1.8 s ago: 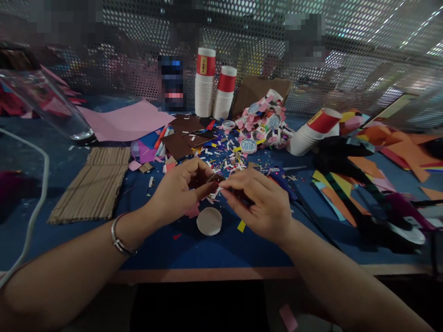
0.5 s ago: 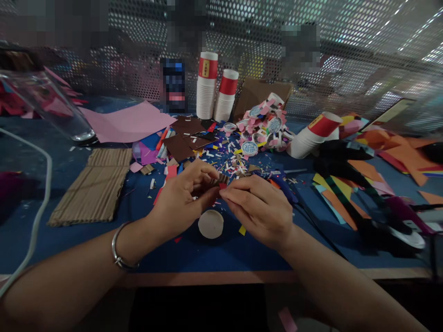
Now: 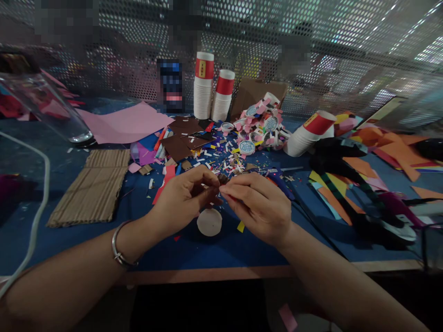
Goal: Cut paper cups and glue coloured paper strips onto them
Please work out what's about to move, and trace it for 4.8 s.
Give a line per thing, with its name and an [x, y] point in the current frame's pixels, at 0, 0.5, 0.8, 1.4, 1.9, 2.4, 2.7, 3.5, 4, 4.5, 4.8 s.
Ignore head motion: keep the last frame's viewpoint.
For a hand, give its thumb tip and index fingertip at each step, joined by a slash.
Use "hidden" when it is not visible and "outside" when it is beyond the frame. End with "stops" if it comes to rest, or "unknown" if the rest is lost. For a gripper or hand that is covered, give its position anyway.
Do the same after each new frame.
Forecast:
red paper strip with a small cardboard piece: [221, 187] [221, 196] [223, 199] [224, 200] [224, 194] [226, 192] [229, 187] [221, 194] stops
left hand: [223, 190]/[217, 189] [231, 197]/[222, 186] [230, 195]/[222, 190] [227, 195]/[223, 194] [230, 198]/[217, 181] [227, 192]/[224, 187] [221, 194]/[224, 185] [209, 195]/[219, 195] [211, 199]/[221, 198] [228, 200]/[222, 188] [232, 199]/[229, 193]
right hand: [228, 194]/[220, 192] [225, 196]/[215, 194] [228, 197]/[215, 196] [229, 201]/[217, 199] [234, 202]/[221, 198] [237, 197]/[227, 192] [237, 186]/[236, 189] [227, 195]/[235, 199] [227, 197]/[237, 202] [226, 203]/[235, 204] [227, 202]/[236, 204]

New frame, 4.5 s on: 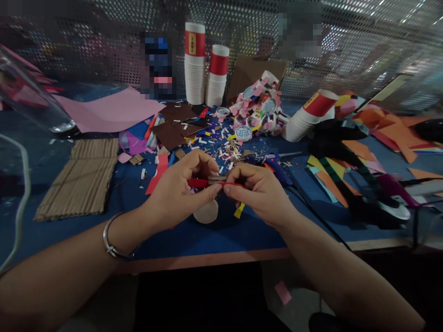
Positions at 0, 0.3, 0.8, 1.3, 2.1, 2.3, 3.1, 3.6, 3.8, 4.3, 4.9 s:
red paper strip with a small cardboard piece: [215, 182] [216, 181] [215, 183] [213, 183] [218, 189] [223, 188] [211, 193] [209, 199] [207, 193] [204, 184] [207, 175]
flat white paper disc: [206, 210] [206, 210] [206, 210] [206, 210] [206, 210] [206, 210] [206, 210] [204, 210] [204, 200] [206, 186] [205, 178]
left hand: [223, 187]/[216, 174] [227, 186]/[224, 179] [226, 187]/[223, 179] [222, 188]/[221, 181] [226, 203]/[220, 180] [229, 190]/[220, 182] [208, 234]/[223, 179] [208, 215]/[230, 176] [210, 208]/[224, 162] [215, 200]/[209, 153] [213, 195]/[209, 146]
right hand: [221, 189]/[230, 190] [221, 189]/[231, 191] [223, 189]/[233, 192] [215, 193]/[227, 191] [224, 193]/[232, 195] [224, 193]/[229, 195] [219, 197]/[221, 199] [213, 203]/[217, 209] [216, 196]/[215, 198] [224, 188]/[215, 185] [223, 179]/[221, 173]

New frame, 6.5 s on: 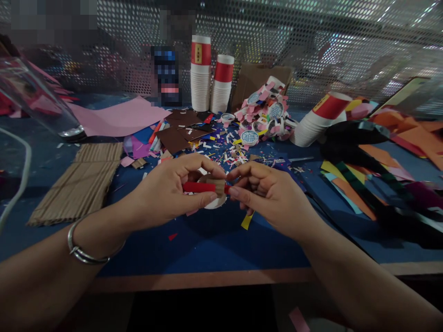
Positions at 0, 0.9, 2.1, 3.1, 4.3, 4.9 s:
red paper strip with a small cardboard piece: [210, 187] [210, 187] [210, 181] [184, 152] [209, 178] [211, 181]
flat white paper disc: [211, 195] [211, 195] [213, 184] [178, 147] [207, 173] [208, 177]
white pen-shaped craft tool: [294, 202] [294, 202] [294, 202] hidden [268, 193] [268, 175]
left hand: [223, 197]/[223, 179] [220, 195]/[222, 175] [235, 193]/[218, 183] [196, 154]/[194, 148] [213, 166]/[214, 174] [217, 172]/[216, 174]
right hand: [227, 189]/[226, 181] [222, 192]/[224, 185] [223, 188]/[228, 189] [242, 169]/[243, 174] [268, 193]/[262, 189] [270, 167]/[252, 163]

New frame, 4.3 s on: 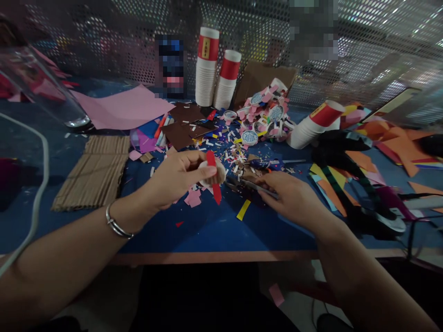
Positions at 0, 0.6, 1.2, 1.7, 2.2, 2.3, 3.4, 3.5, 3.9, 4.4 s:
red paper strip with a small cardboard piece: [214, 177] [214, 179] [215, 178] [218, 181] [218, 184] stops
flat white paper disc: [212, 173] [212, 176] [213, 175] [216, 180] stops
white pen-shaped craft tool: [262, 190] [261, 177] [230, 173] [252, 180] [250, 181] [250, 181] [251, 185] [251, 185] [253, 185] [255, 185]
left hand: [218, 167]/[218, 174] [220, 172]/[219, 173] [223, 173]/[218, 170] [226, 177]/[223, 178] [229, 181]/[221, 183] [230, 182]/[220, 183] [230, 181]/[223, 180] [230, 181]/[223, 180] [232, 182]/[223, 180] [234, 183]/[224, 181]
right hand: [261, 190]/[257, 186] [265, 171]/[251, 167] [235, 170]/[226, 163] [234, 179]/[230, 176] [233, 179]/[227, 176] [233, 179]/[227, 177] [233, 182]/[230, 179] [233, 182]/[230, 180] [235, 181]/[230, 181] [236, 182]/[232, 179]

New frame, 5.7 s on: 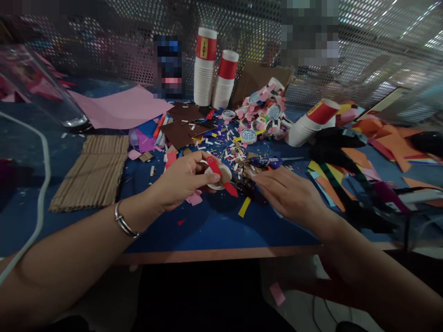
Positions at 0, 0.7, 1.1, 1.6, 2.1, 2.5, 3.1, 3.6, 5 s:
red paper strip with a small cardboard piece: [221, 176] [216, 172] [219, 173] [216, 176] [215, 176] [214, 175] [214, 177] [213, 177] [191, 138]
flat white paper disc: [218, 176] [219, 173] [219, 170] [217, 182] [217, 184] [216, 184] [214, 186] [215, 183] [184, 140]
left hand: [225, 176]/[220, 168] [226, 175]/[218, 161] [227, 179]/[221, 157] [226, 182]/[224, 170] [226, 180]/[223, 169] [229, 181]/[221, 171] [229, 182]/[221, 173] [230, 177]/[222, 173] [191, 135]/[187, 131]
right hand: [261, 188]/[249, 181] [225, 185]/[224, 165] [236, 177]/[231, 166] [234, 178]/[229, 171] [232, 180]/[228, 173] [231, 181]/[226, 174] [229, 184]/[224, 176] [230, 185]/[224, 176] [213, 168]/[209, 167]

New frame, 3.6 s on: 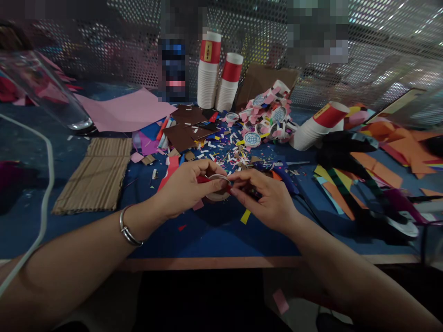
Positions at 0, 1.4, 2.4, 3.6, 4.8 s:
red paper strip with a small cardboard piece: [215, 182] [194, 142] [199, 146] [193, 137] [204, 171]
flat white paper disc: [217, 188] [186, 144] [192, 147] [185, 141] hidden
cut-off paper cup bottom with rim: hidden [202, 169] [207, 170] [206, 160] [218, 168]
left hand: [233, 183]/[224, 178] [193, 139]/[190, 135] [195, 142]/[196, 138] [187, 139]/[183, 132] [218, 182]/[219, 158]
right hand: [233, 190]/[227, 181] [216, 172]/[212, 171] [228, 169]/[225, 167] [204, 166]/[207, 156] [221, 178]/[213, 161]

